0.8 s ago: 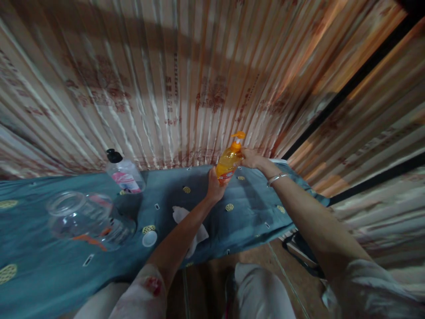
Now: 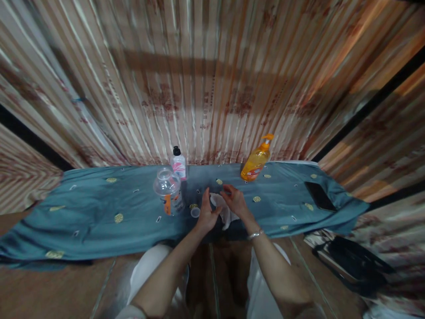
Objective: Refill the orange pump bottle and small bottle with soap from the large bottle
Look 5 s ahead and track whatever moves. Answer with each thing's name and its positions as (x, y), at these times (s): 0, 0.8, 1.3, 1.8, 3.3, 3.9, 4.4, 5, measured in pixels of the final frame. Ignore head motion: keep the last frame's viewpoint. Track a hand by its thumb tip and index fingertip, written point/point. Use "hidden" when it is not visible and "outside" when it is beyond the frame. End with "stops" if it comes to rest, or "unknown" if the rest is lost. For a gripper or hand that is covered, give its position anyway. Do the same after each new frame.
small clear bottle with pink label: (179, 166) (179, 166) (190, 169) (211, 178) (205, 179) (210, 179) (225, 184) (222, 182)
black bottle cap: (177, 151) (177, 151) (192, 151) (212, 161) (205, 159) (211, 160) (237, 167) (229, 162)
white paper tissue: (224, 210) (224, 210) (224, 210) (224, 210) (233, 201) (226, 208) (232, 209) (232, 209)
left hand: (220, 207)/(209, 188) (211, 193)/(193, 181) (210, 191)/(192, 176) (219, 189)/(207, 177) (214, 187)/(202, 177) (218, 189)/(205, 175) (230, 196)/(220, 178) (226, 195)/(216, 179)
right hand: (221, 192)/(220, 187) (178, 171)/(184, 155) (187, 166)/(194, 157) (218, 177)/(220, 169) (241, 201)/(241, 191) (223, 194)/(223, 193) (231, 170)/(231, 167) (223, 169)/(224, 164)

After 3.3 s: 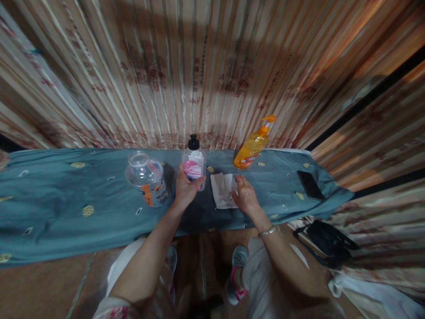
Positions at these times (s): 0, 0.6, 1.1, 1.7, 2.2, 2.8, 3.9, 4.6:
small clear bottle with pink label: (194, 167) (199, 166) (216, 173) (212, 170) (213, 174) stops
black bottle cap: (193, 143) (201, 144) (231, 153) (221, 149) (221, 152) stops
white paper tissue: (224, 191) (216, 199) (223, 200) stops
left hand: (204, 176)/(190, 165) (208, 178)/(193, 162) (221, 185)/(211, 166) (216, 185)/(206, 167) (219, 187)/(208, 169) (219, 189)/(207, 170) stops
right hand: (233, 190)/(233, 180) (214, 183)/(214, 182) (224, 156)/(224, 154) (214, 155)/(216, 150) (219, 156)/(219, 151) (216, 160)/(220, 152) stops

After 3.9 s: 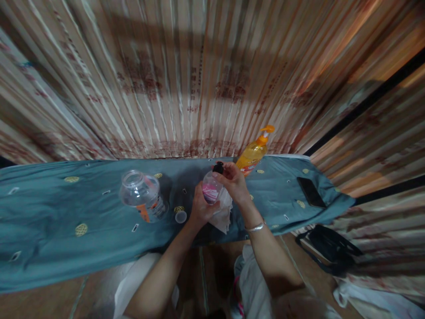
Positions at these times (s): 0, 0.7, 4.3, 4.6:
black bottle cap: (218, 168) (222, 168) (173, 191) (173, 191)
white paper tissue: (222, 214) (222, 214) (221, 226) (224, 239)
right hand: (214, 174)/(219, 167) (215, 173)/(217, 166) (232, 203)/(230, 211) (222, 206)/(222, 191)

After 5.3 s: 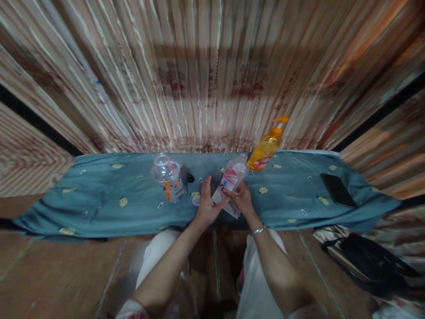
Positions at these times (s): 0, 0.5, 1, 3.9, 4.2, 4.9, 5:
small clear bottle with pink label: (233, 175) (236, 178) (244, 171) (235, 175) stops
large clear bottle with orange and silver label: (169, 178) (169, 178) (166, 175) (185, 167) (196, 170) (201, 170) (201, 170)
left hand: (228, 199)/(212, 177) (177, 199)/(146, 186) (180, 191)/(153, 183) (194, 193)/(186, 182) (198, 195)/(194, 184) (191, 189)/(190, 181) (189, 188)/(190, 181)
right hand: (224, 189)/(230, 185) (228, 194)/(235, 187) (233, 187)/(240, 181) (227, 191)/(234, 185) unknown

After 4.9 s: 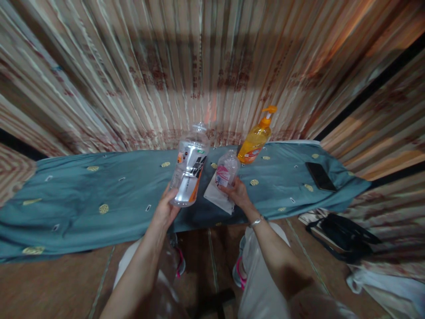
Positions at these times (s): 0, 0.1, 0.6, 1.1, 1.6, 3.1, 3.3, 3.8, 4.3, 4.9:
large clear bottle with orange and silver label: (190, 167) (190, 167) (184, 168) (189, 171) (179, 172) (177, 174) (178, 173) (174, 172) (172, 172) (169, 172)
left hand: (180, 188)/(179, 180) (178, 187)/(179, 180) (165, 182)/(175, 179) (167, 185)/(173, 180) (151, 182)/(162, 179) (155, 183)/(158, 178) (156, 182)/(158, 177) (152, 178)/(154, 176) (148, 178)/(150, 175) (143, 178)/(144, 176)

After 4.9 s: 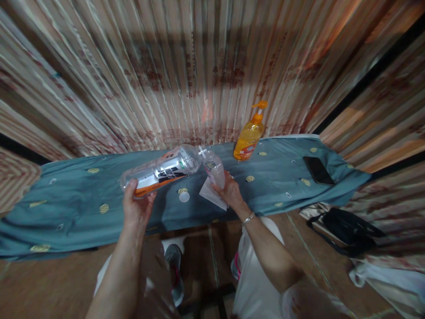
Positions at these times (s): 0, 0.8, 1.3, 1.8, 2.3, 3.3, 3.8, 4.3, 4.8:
large clear bottle with orange and silver label: (162, 172) (160, 170) (160, 170) (159, 168) (159, 169) (159, 167) (158, 166) (155, 165) (154, 166)
left hand: (137, 178)/(137, 176) (134, 177)/(134, 173) (134, 176)/(134, 175) (134, 175)/(135, 175) (133, 177)/(135, 175) (137, 177)/(134, 181) (141, 180)/(133, 182) (137, 179)/(130, 184) (136, 179)/(130, 180)

